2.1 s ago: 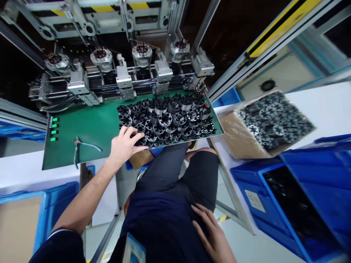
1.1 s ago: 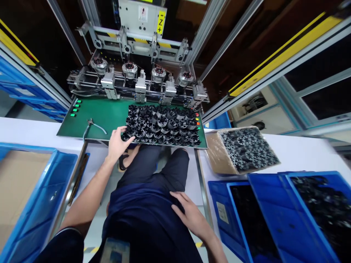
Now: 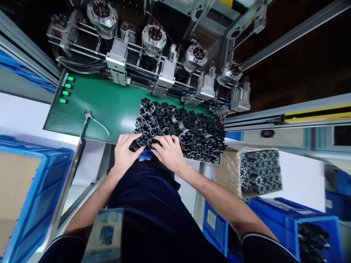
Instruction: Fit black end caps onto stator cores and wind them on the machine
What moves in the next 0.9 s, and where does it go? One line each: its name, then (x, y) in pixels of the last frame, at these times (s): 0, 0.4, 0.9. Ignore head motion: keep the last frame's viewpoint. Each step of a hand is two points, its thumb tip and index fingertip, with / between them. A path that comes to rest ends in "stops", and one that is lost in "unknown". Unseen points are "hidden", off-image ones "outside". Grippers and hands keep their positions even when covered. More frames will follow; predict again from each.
left hand: (143, 143)/(142, 135) (143, 144)/(140, 135) (135, 144)/(129, 131)
right hand: (152, 148)/(152, 146) (153, 147)/(153, 145) (161, 148)/(157, 141)

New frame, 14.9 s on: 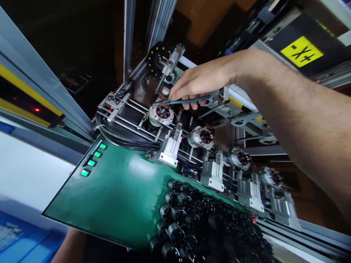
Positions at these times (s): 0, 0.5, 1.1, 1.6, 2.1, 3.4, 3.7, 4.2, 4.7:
teal-handled cutting pliers: (186, 100) (201, 105) outside outside outside hidden outside stops
copper-wound stator: (163, 112) (163, 112) (163, 112) (163, 112) (163, 112) (122, 178) (112, 203) (84, 208) (53, 203)
copper-wound stator: (206, 136) (206, 136) (206, 136) (206, 136) (206, 136) (155, 207) (135, 210) (98, 228) (66, 233)
right hand: (173, 97)/(178, 106) (207, 135)/(191, 105) outside unknown

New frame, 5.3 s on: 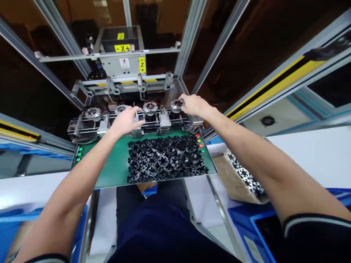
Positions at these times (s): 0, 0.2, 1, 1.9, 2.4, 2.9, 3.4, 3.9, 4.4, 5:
copper-wound stator: (150, 106) (152, 107) (102, 150) (64, 187) (72, 176) stops
copper-wound stator: (178, 104) (177, 105) (184, 160) (84, 187) (87, 183) stops
steel stator core with black end caps: hidden hidden hidden hidden hidden (179, 160) (173, 113) (165, 119) (177, 158) (174, 153)
steel stator core with black end caps: hidden hidden hidden hidden hidden (160, 159) (133, 117) (139, 121) (147, 155) (148, 155)
left hand: (143, 123)/(141, 112) (156, 113)/(150, 106) (106, 154)/(100, 156) (64, 185)/(66, 179) (121, 193)/(120, 189) (166, 166)/(164, 165) (142, 122)/(134, 114) (144, 125)/(135, 119) (152, 158)/(146, 145) (155, 159)/(155, 145)
right hand: (183, 109)/(180, 101) (180, 111)/(180, 106) (184, 165)/(181, 167) (87, 197)/(85, 188) (157, 186)/(153, 187) (176, 166)/(175, 165) (166, 118)/(171, 110) (162, 120)/(167, 115) (181, 163)/(174, 140) (176, 156)/(170, 139)

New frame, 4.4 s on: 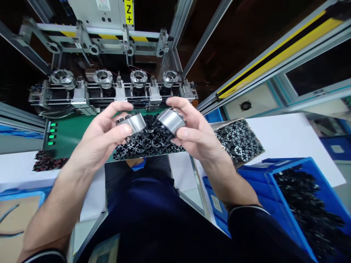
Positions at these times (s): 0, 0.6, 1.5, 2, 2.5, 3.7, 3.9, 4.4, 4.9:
steel stator core with black end caps: (171, 122) (163, 120) (156, 84) (177, 65) (173, 70) hidden hidden (169, 75) (169, 75)
steel stator core with black end caps: (132, 124) (132, 126) (122, 91) (106, 131) (106, 132) (141, 73) (141, 72) (140, 73) (138, 74)
left hand: (138, 126)/(131, 115) (142, 129)/(142, 116) (130, 100)/(125, 88) (106, 140)/(101, 133) (104, 140)/(98, 133) (88, 152)/(92, 156) (85, 155)/(88, 160) (132, 135)/(130, 131) (151, 132)/(149, 131)
right hand: (173, 131)/(165, 109) (167, 125)/(160, 109) (152, 95)/(155, 85) (170, 74)/(174, 63) (168, 81)/(168, 71) (138, 85)/(137, 71) (139, 84)/(138, 73) (135, 97)/(136, 73) (161, 134)/(155, 126)

